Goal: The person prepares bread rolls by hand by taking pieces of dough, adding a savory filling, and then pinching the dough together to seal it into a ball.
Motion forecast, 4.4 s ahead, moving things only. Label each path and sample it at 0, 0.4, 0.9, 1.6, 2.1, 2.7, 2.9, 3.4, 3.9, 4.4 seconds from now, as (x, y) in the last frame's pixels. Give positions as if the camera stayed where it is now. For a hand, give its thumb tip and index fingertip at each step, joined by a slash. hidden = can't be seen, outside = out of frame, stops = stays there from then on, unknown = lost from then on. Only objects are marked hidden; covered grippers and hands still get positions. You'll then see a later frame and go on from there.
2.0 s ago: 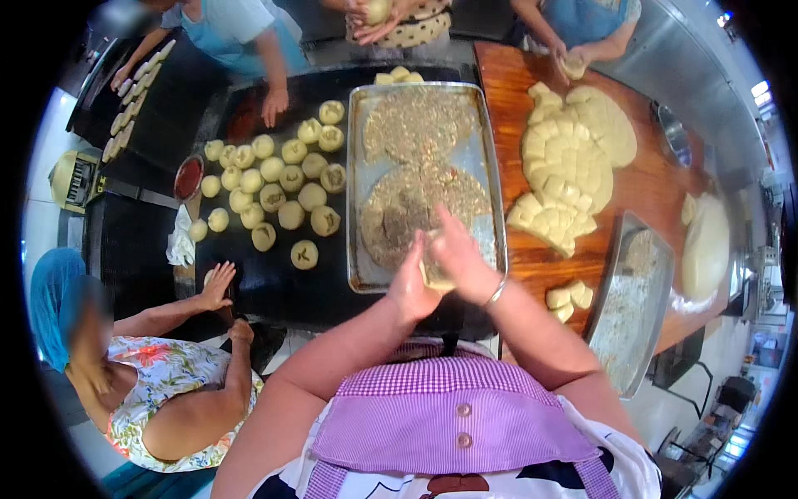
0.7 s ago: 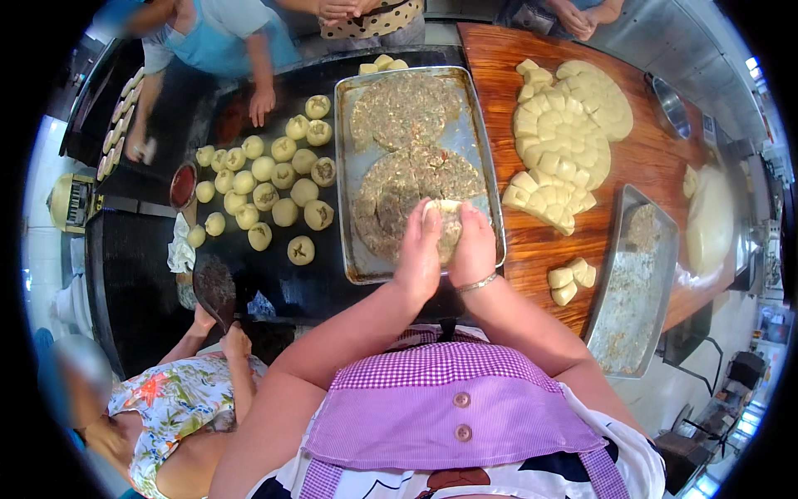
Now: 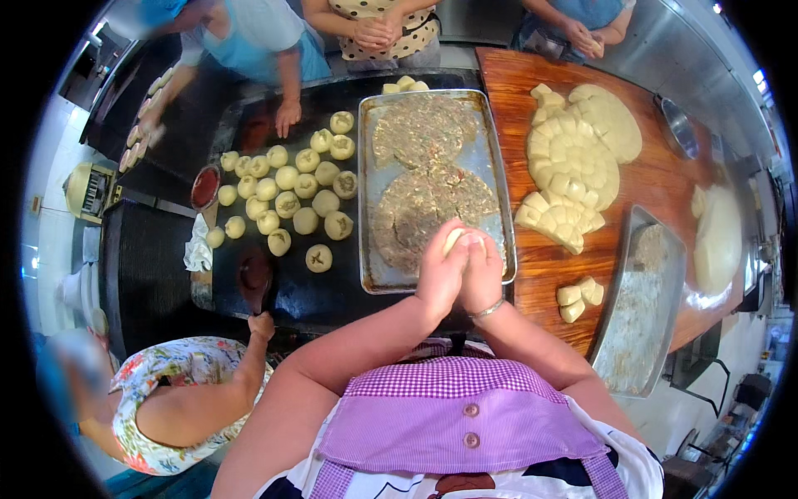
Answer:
filled dough roll: (458, 242) (462, 248) (457, 241) (457, 246) (480, 247) (481, 242) (475, 240) (482, 254) (481, 280) (477, 276)
left hand: (465, 239)/(463, 223) (446, 243)/(453, 225) (426, 224)/(451, 210) (456, 237)/(459, 221) (473, 233)/(472, 218) (475, 236)/(477, 225) (455, 222)/(470, 210) (493, 277)/(484, 227) (486, 312)/(496, 248) (493, 313)/(492, 247)
right hand: (473, 237)/(462, 232) (463, 239)/(461, 221) (488, 226)/(476, 218) (472, 239)/(474, 225) (488, 235)/(483, 225) (485, 237)/(482, 224) (486, 229)/(485, 216) (504, 239)/(489, 226) (503, 260)/(462, 267) (512, 253)/(462, 250)

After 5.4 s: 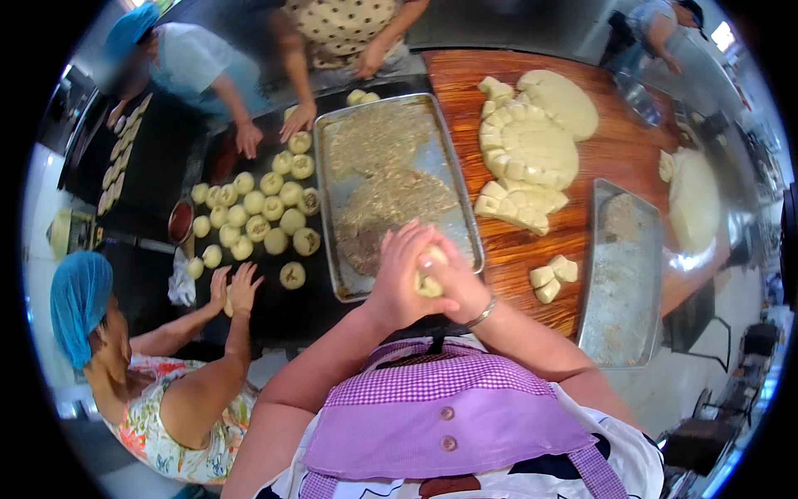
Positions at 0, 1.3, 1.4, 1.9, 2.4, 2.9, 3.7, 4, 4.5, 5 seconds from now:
filled dough roll: (430, 271) (426, 281) (425, 291) (419, 287) (404, 282) (407, 293) (373, 295) (345, 286) (271, 279) (252, 251)
left hand: (455, 300)/(431, 232) (443, 290)/(435, 258) (428, 285)/(430, 270) (427, 281)/(422, 258) (408, 285)/(405, 257) (419, 306)/(405, 254) (379, 286)/(377, 270) (361, 288)/(331, 257) (259, 274)/(266, 269) (258, 251)/(252, 248)
right hand: (420, 255)/(418, 237) (442, 235)/(404, 232) (440, 238)/(398, 236) (434, 241)/(399, 235) (420, 240)/(397, 226) (428, 238)/(387, 234) (383, 244)/(354, 249) (362, 244)/(336, 255) (397, 265)/(402, 258) (540, 306)/(547, 300)

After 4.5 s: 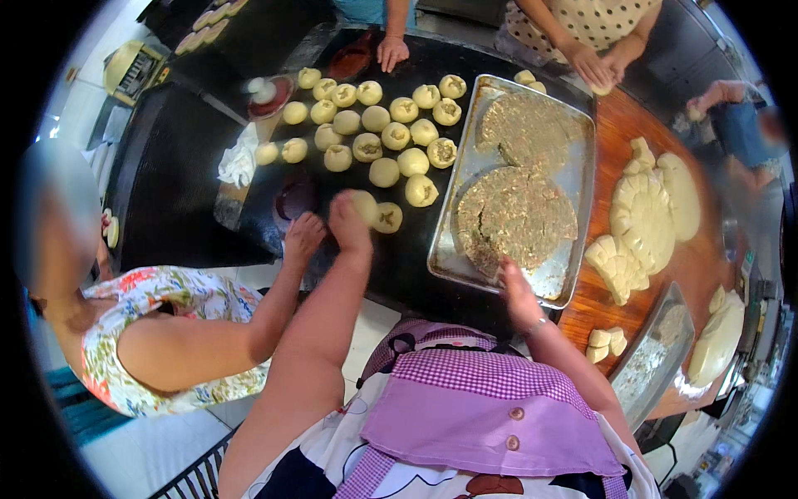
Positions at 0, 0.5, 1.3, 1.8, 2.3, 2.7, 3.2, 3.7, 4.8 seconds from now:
filled dough roll: (360, 208) (337, 163) (351, 170) stops
pale dough piece: (597, 353) (597, 353) (578, 375) (574, 366) (568, 373) (558, 367) (534, 312) (473, 288) (506, 266)
lump of savory filling: hidden hidden hidden hidden hidden hidden hidden (538, 258) (552, 275)
left hand: (347, 196)/(355, 193) (346, 166)/(339, 160) (494, 283)/(511, 269) (493, 296)/(511, 285) (506, 308)/(520, 304) (520, 318)/(532, 316) (511, 267)/(531, 296) (445, 254)/(470, 269) (481, 243)/(497, 245)
right hand: (510, 268)/(505, 258) (578, 359)/(584, 356) (553, 360)/(574, 348) (550, 343)/(566, 325) (553, 352)/(574, 339) (555, 373)/(566, 375) (543, 316)/(544, 306) (538, 251)/(551, 235) (546, 288)/(559, 260)

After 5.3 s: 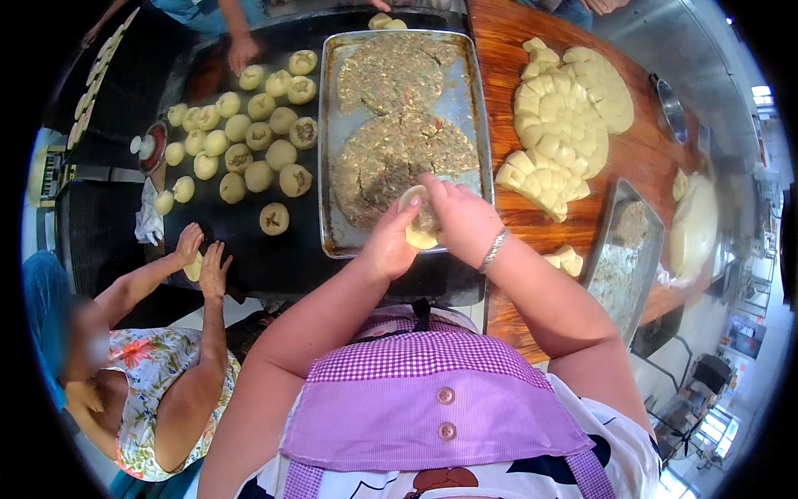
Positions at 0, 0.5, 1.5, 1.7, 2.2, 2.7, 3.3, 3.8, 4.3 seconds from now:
pale dough piece: (420, 220) (442, 218) (428, 212) (431, 208) (420, 218) (427, 201) (433, 193) (435, 200) (435, 208)
lump of savory filling: (424, 215) (445, 212) (425, 208) (425, 212) (425, 220) (428, 200) (433, 190) (431, 201) (435, 205)
left hand: (412, 196)/(428, 189) (428, 197)/(443, 190) (431, 204)/(428, 190) (429, 208)/(425, 190) (413, 201)/(417, 183) (401, 188)/(408, 165) (401, 181)/(410, 160) (410, 179)/(417, 165) (408, 193)/(418, 176)
right hand: (440, 222)/(429, 179) (475, 185)/(439, 186) (446, 193)/(428, 186) (439, 196)/(429, 192) (443, 188)/(429, 175) (452, 184)/(437, 176) (456, 181)/(444, 170) (443, 189)/(436, 178) (422, 210)/(431, 179)

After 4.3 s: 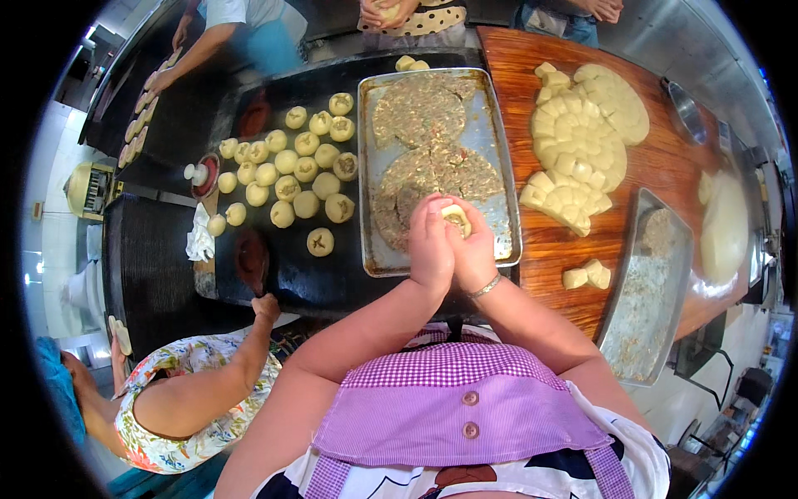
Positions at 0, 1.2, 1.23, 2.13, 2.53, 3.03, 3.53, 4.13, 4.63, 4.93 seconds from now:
pale dough piece: (455, 222) (451, 258) (453, 263) (441, 288) (431, 292) (440, 283) (466, 269) (462, 263) (439, 252) (417, 262)
lump of savory filling: (455, 220) (455, 247) (458, 251) (456, 265) (443, 273) (450, 265) hidden hidden hidden hidden
left hand: (430, 208)/(440, 196) (471, 286)/(461, 212) (470, 289)/(466, 217) (461, 298)/(460, 230) (459, 307)/(472, 237) (468, 282)/(468, 253) (487, 283)/(481, 235) (477, 263)/(475, 242) (457, 253)/(453, 227) (445, 271)/(439, 223)
right hand: (443, 223)/(451, 197) (469, 231)/(458, 212) (473, 230)/(459, 213) (472, 238)/(430, 258) (467, 248)/(428, 244) (491, 214)/(433, 223) (488, 220)/(455, 219) (502, 220)/(456, 207) (478, 215)/(453, 192) (456, 205)/(408, 218)

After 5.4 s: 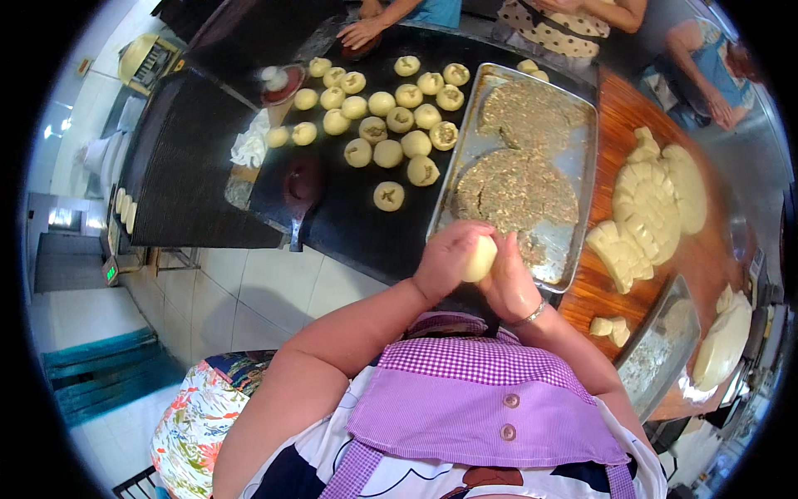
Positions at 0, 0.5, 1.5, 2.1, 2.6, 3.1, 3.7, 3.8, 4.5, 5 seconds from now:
pale dough piece: (478, 257) (322, 150) (336, 147) stops
pale dough piece: (621, 334) (621, 334) (621, 334) (574, 362) (575, 355) (571, 359) (568, 360) (568, 360) (555, 353) (513, 279)
left hand: (475, 237)/(488, 233) (304, 134)/(312, 135) (416, 229)/(426, 215) (464, 255)/(477, 249) (481, 275)/(493, 272) (510, 289)/(524, 286) (505, 288)/(520, 283) (507, 290)/(522, 285) (490, 270)/(503, 259) (484, 234)/(514, 265)
right hand: (515, 231)/(476, 224) (560, 282)/(552, 282) (590, 353)/(601, 353) (552, 364)/(581, 349) (549, 333)/(568, 317) (514, 346)/(534, 320) (533, 346)/(557, 329) (533, 346)/(558, 330) (548, 356)/(549, 356) (518, 290)/(521, 275)

